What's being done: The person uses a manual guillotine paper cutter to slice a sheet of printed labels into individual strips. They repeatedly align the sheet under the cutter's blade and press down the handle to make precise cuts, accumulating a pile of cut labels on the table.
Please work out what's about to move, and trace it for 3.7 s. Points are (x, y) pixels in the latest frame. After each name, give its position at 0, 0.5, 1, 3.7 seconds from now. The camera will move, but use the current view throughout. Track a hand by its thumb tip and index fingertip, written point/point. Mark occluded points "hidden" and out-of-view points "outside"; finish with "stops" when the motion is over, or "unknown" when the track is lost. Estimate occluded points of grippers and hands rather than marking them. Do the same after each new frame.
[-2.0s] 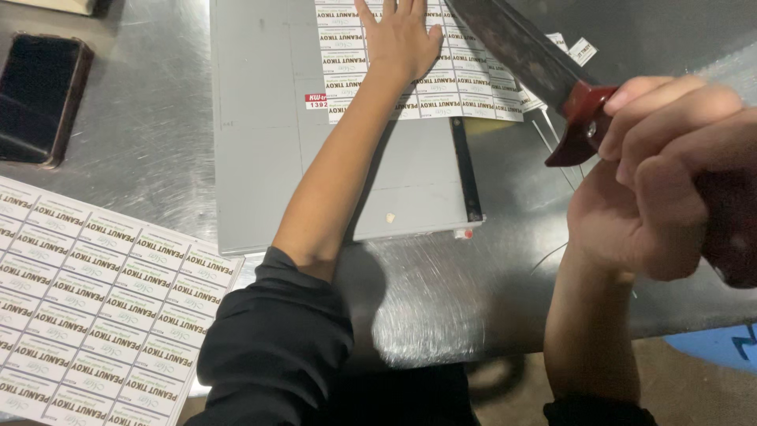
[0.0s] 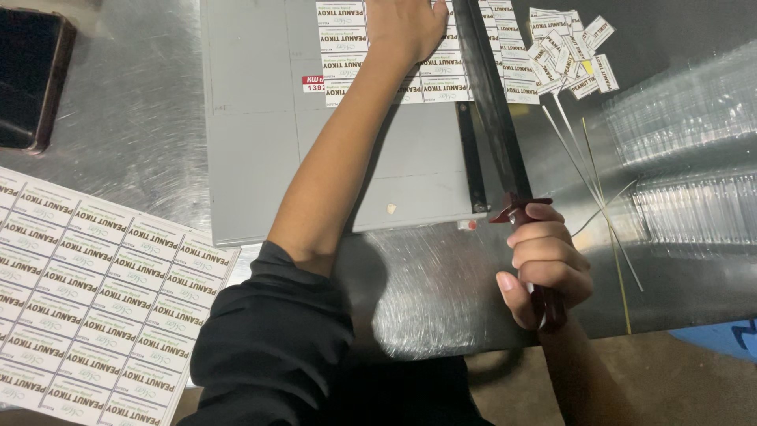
paper cutter blade arm with red handle: (509, 166) (508, 170) (572, 78) (533, 125)
printed label sheet: hidden hidden (418, 42) (453, 37)
right hand: (506, 271)/(524, 280) (500, 272)/(519, 282) (700, 185)/(641, 187) (570, 239)/(579, 246)

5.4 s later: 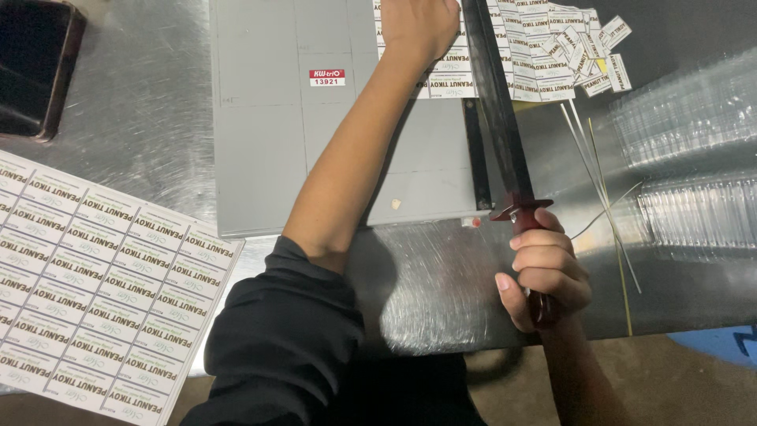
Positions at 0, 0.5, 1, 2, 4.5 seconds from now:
paper cutter blade arm with red handle: (512, 168) (510, 166) (632, 3) (578, 68) (525, 156)
printed label sheet: (464, 41) (465, 40) (466, 39) (496, 46) (511, 46)
right hand: (506, 275)/(524, 285) (504, 275)/(519, 284) (749, 84)/(720, 109) (706, 144)/(680, 169) (526, 273)/(546, 281)

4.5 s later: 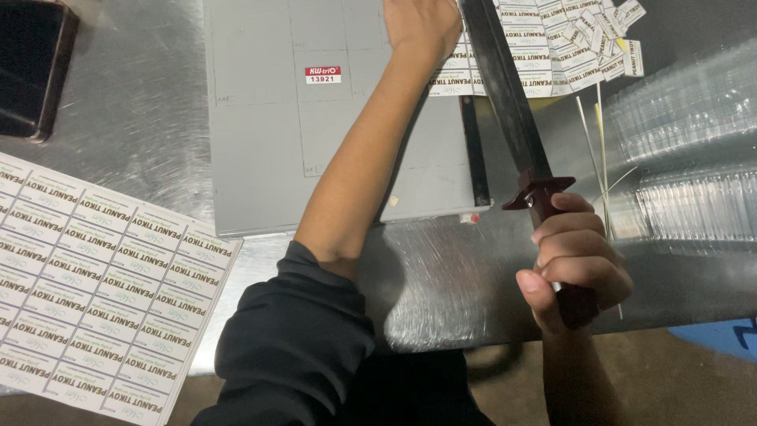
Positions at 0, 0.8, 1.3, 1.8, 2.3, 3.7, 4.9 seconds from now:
paper cutter blade arm with red handle: (526, 151) (515, 162) (510, 166) (518, 162) outside (612, 11) (632, 23)
printed label sheet: (511, 41) (512, 43) (510, 42) (513, 40) (503, 28) (371, 70) (411, 74)
left hand: outside/(441, 11) outside/(439, 12) outside/(440, 12) outside (496, 101)/(507, 39) (397, 142)/(393, 61) (444, 51)/outside
right hand: (528, 269)/(548, 276) (506, 273)/(529, 282) (499, 271)/(520, 283) (518, 271)/(533, 276) outside/(741, 39) (756, 26)/(710, 55) outside/(707, 116)

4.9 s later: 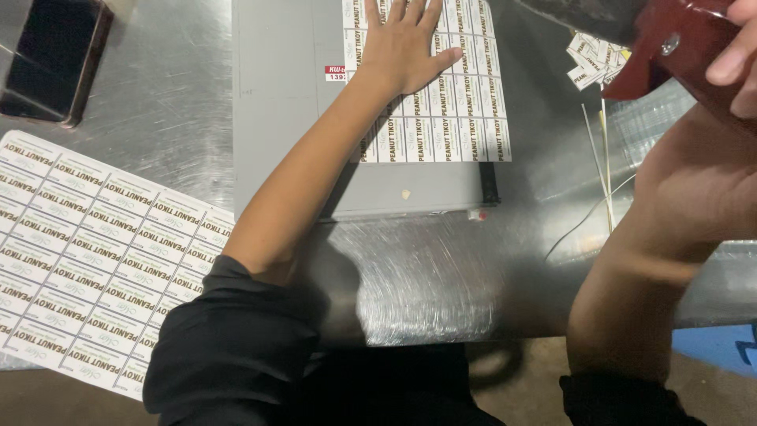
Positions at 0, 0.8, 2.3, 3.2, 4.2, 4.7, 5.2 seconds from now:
paper cutter blade arm with red handle: (633, 26) (598, 65) (555, 121) (531, 148) (522, 161) (516, 169) (502, 176)
left hand: (458, 52)/outside (456, 49)/outside (459, 49)/outside (459, 50)/(439, 3) (461, 50)/(439, 7) unknown
right hand: outside/(705, 117) (695, 181)/(669, 193) (590, 243)/(599, 252) (538, 268)/(552, 270) (515, 272)/(529, 285) (501, 274)/(522, 285) (486, 281)/(502, 285)

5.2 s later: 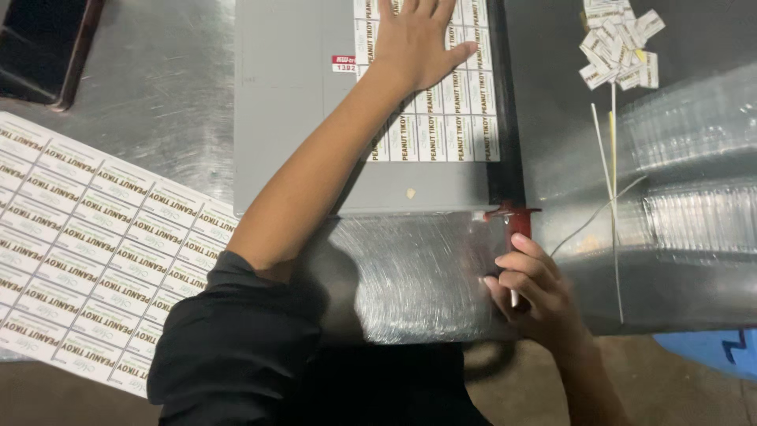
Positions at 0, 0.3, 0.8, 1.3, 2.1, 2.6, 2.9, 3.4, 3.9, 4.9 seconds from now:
paper cutter blade arm with red handle: (510, 175) (582, 113) (601, 123) (601, 123) (601, 123) (601, 123) (601, 123) (601, 123) (601, 123) (667, 20)
printed label sheet: (421, 70) (416, 69) (419, 68) (418, 66) (417, 68) (414, 62) (409, 66) (411, 64) (418, 67) (447, 56)
bunch of cut yellow-backed labels: hidden (529, 86) (529, 86) (555, 106) (553, 33) stops
right hand: (487, 280)/(504, 284) (589, 237)/(633, 215) (482, 216)/(506, 139) (495, 167)/(556, 88) (505, 172)/(555, 98) (554, 40)/(522, 26) (560, 0)/outside (507, 68)/(512, 34) (544, 145)/(597, 85) outside

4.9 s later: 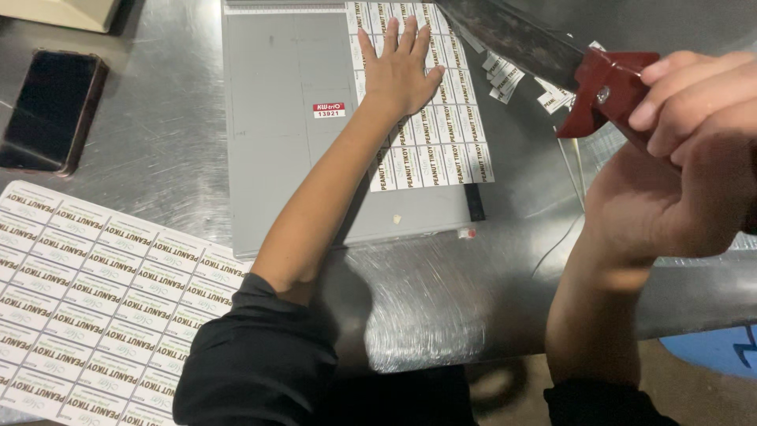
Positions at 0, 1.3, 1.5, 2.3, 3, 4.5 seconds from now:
paper cutter blade arm with red handle: (568, 65) (520, 144) (517, 150) (510, 169) (500, 184) (545, 140)
printed label sheet: (419, 95) (424, 98) (426, 99) (426, 99) (421, 101) (394, 100)
left hand: (438, 69)/(421, 26) (437, 66)/(424, 25) (438, 66)/(424, 26) (438, 64)/(423, 19) (440, 64)/(424, 23) (420, 72)/(402, 28)
right hand: (706, 135)/(671, 149) (569, 257)/(574, 259) (561, 265)/(565, 266) (519, 280)/(532, 282) (495, 285)/(512, 295) (446, 141)/(470, 91)

